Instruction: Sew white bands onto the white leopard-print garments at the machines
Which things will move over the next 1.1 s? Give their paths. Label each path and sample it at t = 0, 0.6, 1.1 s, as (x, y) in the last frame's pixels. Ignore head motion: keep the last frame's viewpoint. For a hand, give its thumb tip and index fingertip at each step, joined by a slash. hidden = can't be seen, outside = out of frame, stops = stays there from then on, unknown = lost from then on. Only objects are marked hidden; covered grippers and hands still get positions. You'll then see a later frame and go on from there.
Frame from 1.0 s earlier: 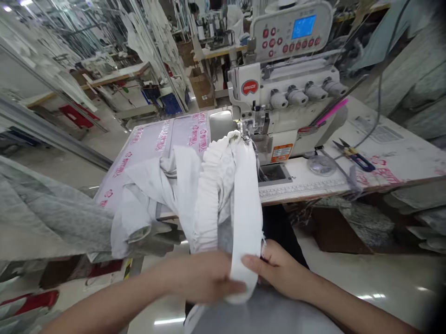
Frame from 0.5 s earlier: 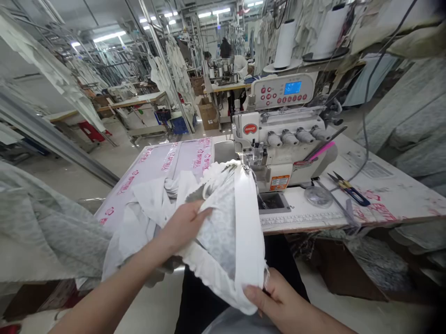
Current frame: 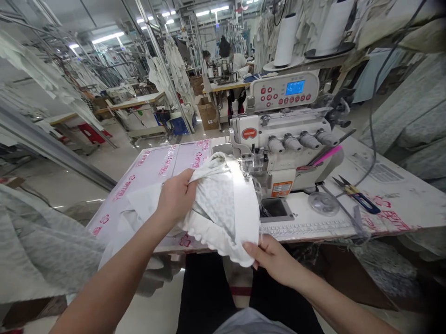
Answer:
white leopard-print garment with white band: (199, 206) (190, 191) (174, 194)
left hand: (194, 180)/(195, 186) (234, 217)/(243, 190) (209, 191)/(217, 188)
right hand: (244, 244)/(250, 262) (241, 194)/(247, 210) (350, 195)/(351, 193)

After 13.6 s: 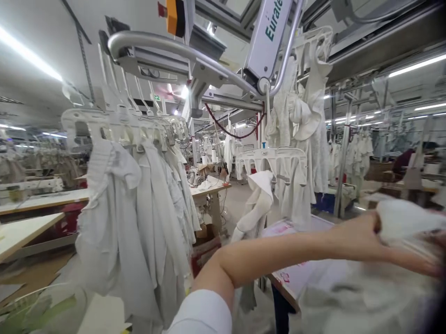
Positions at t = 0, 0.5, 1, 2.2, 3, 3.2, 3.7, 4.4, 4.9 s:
white leopard-print garment with white band: (383, 278) (381, 290) (380, 301) (395, 310) outside outside (426, 302) outside outside

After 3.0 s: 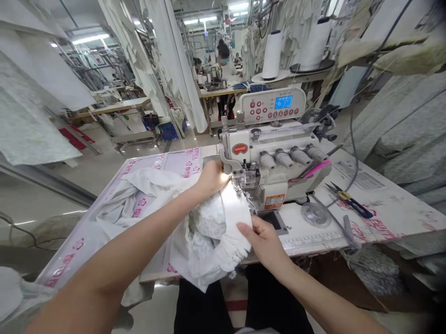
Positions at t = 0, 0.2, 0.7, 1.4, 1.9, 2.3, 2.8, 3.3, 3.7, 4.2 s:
white leopard-print garment with white band: (199, 223) (194, 228) (176, 218) (188, 265) (188, 261) (186, 260) (186, 273) stops
left hand: (227, 171)/(231, 174) (225, 180)/(228, 176) (223, 207)/(225, 196) outside outside outside outside outside (231, 290)/(231, 271) (174, 243)/(183, 230)
right hand: (240, 225)/(238, 229) (243, 231)/(249, 243) (241, 217)/(248, 232) outside outside outside outside outside outside outside

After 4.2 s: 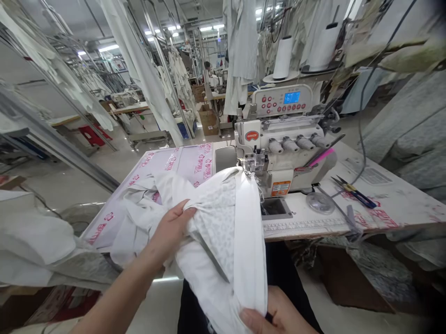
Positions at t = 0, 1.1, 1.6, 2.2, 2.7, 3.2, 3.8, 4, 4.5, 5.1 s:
white leopard-print garment with white band: (202, 227) (200, 196) (203, 237) (200, 234) (201, 217) (199, 204) (205, 224) (197, 223) (196, 224) (200, 205)
left hand: (194, 207)/(199, 201) (240, 211)/(240, 215) outside (215, 219)/(212, 222) (209, 181)/(208, 176) (211, 166)/(210, 164) outside (248, 298)/(241, 312) (214, 207)/(214, 218) (212, 162)/(211, 174)
right hand: (245, 310)/(254, 324) (246, 202)/(248, 208) (249, 323)/outside (251, 303)/(263, 320) (249, 249)/(255, 263) (245, 204)/(247, 213) (242, 264)/(251, 280) (243, 289)/(256, 312) (243, 277)/(249, 302) (245, 216)/(251, 231)

